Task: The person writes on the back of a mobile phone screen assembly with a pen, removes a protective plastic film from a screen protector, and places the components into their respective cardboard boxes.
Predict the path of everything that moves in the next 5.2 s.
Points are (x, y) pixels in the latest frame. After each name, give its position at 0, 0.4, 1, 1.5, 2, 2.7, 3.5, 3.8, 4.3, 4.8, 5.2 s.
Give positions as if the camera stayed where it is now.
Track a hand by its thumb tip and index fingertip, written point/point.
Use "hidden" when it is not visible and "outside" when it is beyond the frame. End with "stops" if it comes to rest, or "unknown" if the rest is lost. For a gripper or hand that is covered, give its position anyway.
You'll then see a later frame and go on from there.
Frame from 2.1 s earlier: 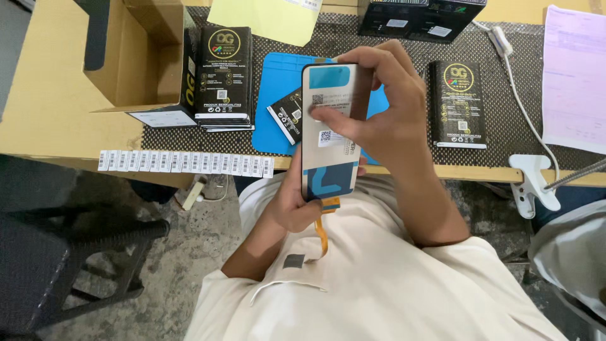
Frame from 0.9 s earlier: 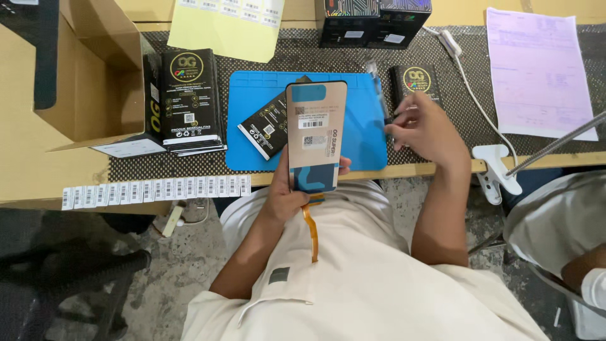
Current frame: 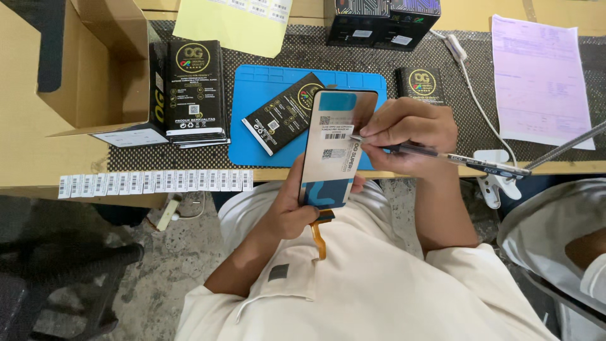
phone screen assembly with orange flex cable: (337, 149) (337, 148) (337, 150) (330, 142) (331, 141) (417, 123) (423, 106) hidden hidden hidden hidden
pen: (443, 156) (444, 153) (445, 157) (477, 109) (402, 107) stops
black OG cardboard sleeve: (283, 114) (283, 114) (283, 114) (283, 114) (283, 114) (283, 114) (335, 133) (359, 130) (421, 95) (421, 104) (424, 100)
black OG cardboard sleeve: (194, 87) (194, 87) (194, 87) (194, 87) (194, 87) (194, 87) (194, 87) (194, 87) (194, 87) (197, 88) (238, 119)
left hand: (327, 222)/(327, 150) (328, 223)/(328, 149) (328, 223)/(329, 150) (323, 218)/(322, 147) (323, 244)/(326, 140) (384, 168)/(376, 104) (358, 166)/(368, 103) (375, 162)/(357, 92) (289, 153)/(256, 104) (216, 142)/(200, 120) (230, 146)/(220, 141)
right hand: (360, 147)/(372, 153) (361, 146)/(371, 153) (361, 149)/(375, 156) (392, 136)/(398, 147) (401, 119)/(418, 91) (414, 147)/(417, 136) (400, 135)/(411, 120) (371, 174)/(388, 110) (436, 127)/(447, 89) (418, 119)/(444, 104) (425, 129)/(428, 122)

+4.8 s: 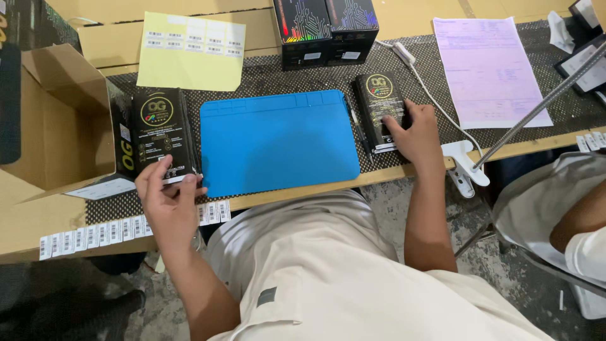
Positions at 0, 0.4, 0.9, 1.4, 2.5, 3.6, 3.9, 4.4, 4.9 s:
black OG cardboard sleeve: (383, 112) (357, 144) stops
black OG cardboard sleeve: (163, 134) (206, 156) (300, 167) (310, 175) (251, 146) stops
phone screen assembly with orange flex cable: hidden hidden hidden hidden (331, 132) (273, 82) (273, 80) (236, 76) (257, 84)
left hand: (190, 181)/(171, 163) (203, 183)/(192, 179) (298, 209)/(273, 162) (300, 208)/(288, 163) (307, 172)/(321, 138) (280, 163)/(279, 101) (286, 150)/(265, 102) (256, 136)/(223, 87) (269, 139)/(266, 94)
right hand: (383, 126)/(405, 108) (388, 135)/(390, 129) (351, 165)/(362, 152) (359, 171)/(352, 172) (351, 92)/(344, 95) (310, 158)/(303, 174) (293, 166)/(297, 178) (294, 203)/(291, 199) (312, 215)/(307, 196)

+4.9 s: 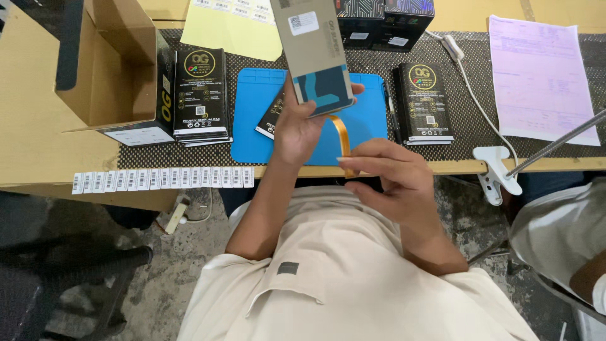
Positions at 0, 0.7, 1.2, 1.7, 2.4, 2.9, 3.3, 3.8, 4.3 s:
phone screen assembly with orange flex cable: (314, 45) (341, 66) (353, 60) (341, 63) (350, 106) (382, 145) (383, 121) (380, 92) (376, 105)
left hand: (315, 106)/(317, 61) (348, 154)/(339, 88) (353, 145)/(342, 96) (349, 129)/(337, 86) (348, 170)/(373, 112) (354, 200)/(388, 160) (363, 179)/(379, 123) (377, 176)/(368, 102) (387, 179)/(395, 181)
right hand: (347, 188)/(346, 168) (361, 167)/(362, 169) (387, 149)/(378, 140) (336, 144)/(389, 81) (357, 150)/(340, 136) (419, 128)/(399, 79) (430, 84)/(418, 45) (388, 80)/(398, 41) (384, 99)/(364, 57)

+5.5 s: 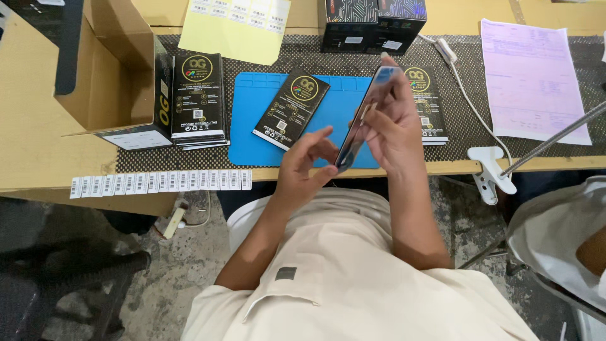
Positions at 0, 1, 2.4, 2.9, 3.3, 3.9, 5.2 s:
phone screen assembly with orange flex cable: (365, 118) (376, 130) (309, 83) (346, 123) (332, 129) (337, 136) (339, 156)
clear printed protective film: hidden hidden (324, 156) (355, 185) (339, 190) (341, 173) (337, 155)
left hand: (339, 173)/(330, 134) (300, 158)/(317, 145) (289, 154)/(281, 141) (301, 178)/(298, 152) (287, 172)/(286, 148) (285, 172)/(288, 153) (275, 153)/(285, 145)
right hand: (367, 118)/(388, 67) (415, 103)/(429, 100) (378, 177)/(382, 172) (424, 179)/(423, 177) (401, 190)/(402, 186) (408, 172)/(409, 170) (403, 158)/(402, 158)

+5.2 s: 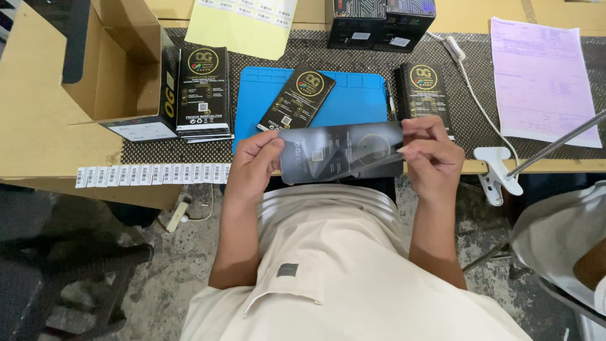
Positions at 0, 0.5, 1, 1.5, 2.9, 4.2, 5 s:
phone screen assembly with orange flex cable: (343, 152) (357, 146) (363, 159) (365, 157) (340, 85) (336, 112) (342, 111)
clear printed protective film: (341, 152) (355, 132) (368, 153) (370, 156) (340, 85) (336, 112) (342, 111)
left hand: (279, 149)/(290, 140) (296, 148)/(308, 140) (306, 153)/(319, 157) (305, 151)/(318, 153) (327, 142)/(315, 130) (343, 85)/(342, 64) (321, 74)/(346, 54)
right hand: (408, 155)/(407, 156) (429, 119)/(425, 120) (443, 151)/(446, 157) (439, 173)/(439, 177) (333, 139)/(329, 128) (341, 142)/(335, 128) (347, 141)/(343, 127)

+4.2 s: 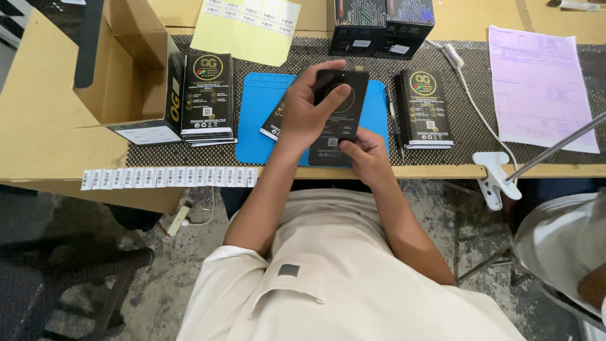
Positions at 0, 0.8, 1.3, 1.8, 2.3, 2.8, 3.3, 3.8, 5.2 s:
pen: (394, 121) (394, 121) (394, 121) (394, 121) (394, 121) (394, 121) (394, 121) (394, 121) (389, 167)
phone screen assembly with orange flex cable: (338, 118) (344, 117) (338, 103) (226, 120) (184, 129) (292, 130) (297, 130) (319, 140) (311, 138)
clear printed protective film: (338, 118) (344, 117) (340, 103) hidden hidden hidden hidden hidden hidden
small white barcode sticker: (252, 177) (252, 177) (252, 177) (250, 178) (249, 179) (277, 154) (283, 152) (305, 154) (302, 150)
left hand: (346, 92)/(345, 72) (325, 81)/(349, 62) (343, 149)/(332, 109) (253, 192)/(239, 134) (221, 199)/(200, 143) (292, 200)/(286, 144) (298, 194)/(285, 141) (310, 204)/(309, 155) (307, 211)/(306, 154)
right hand: (343, 147)/(338, 133) (349, 146)/(345, 133) (340, 147)/(338, 120) (318, 204)/(300, 193) (278, 201)/(261, 186) (276, 161)/(282, 146) (280, 155)/(296, 135) (313, 152)/(359, 86) (327, 174)/(334, 165)

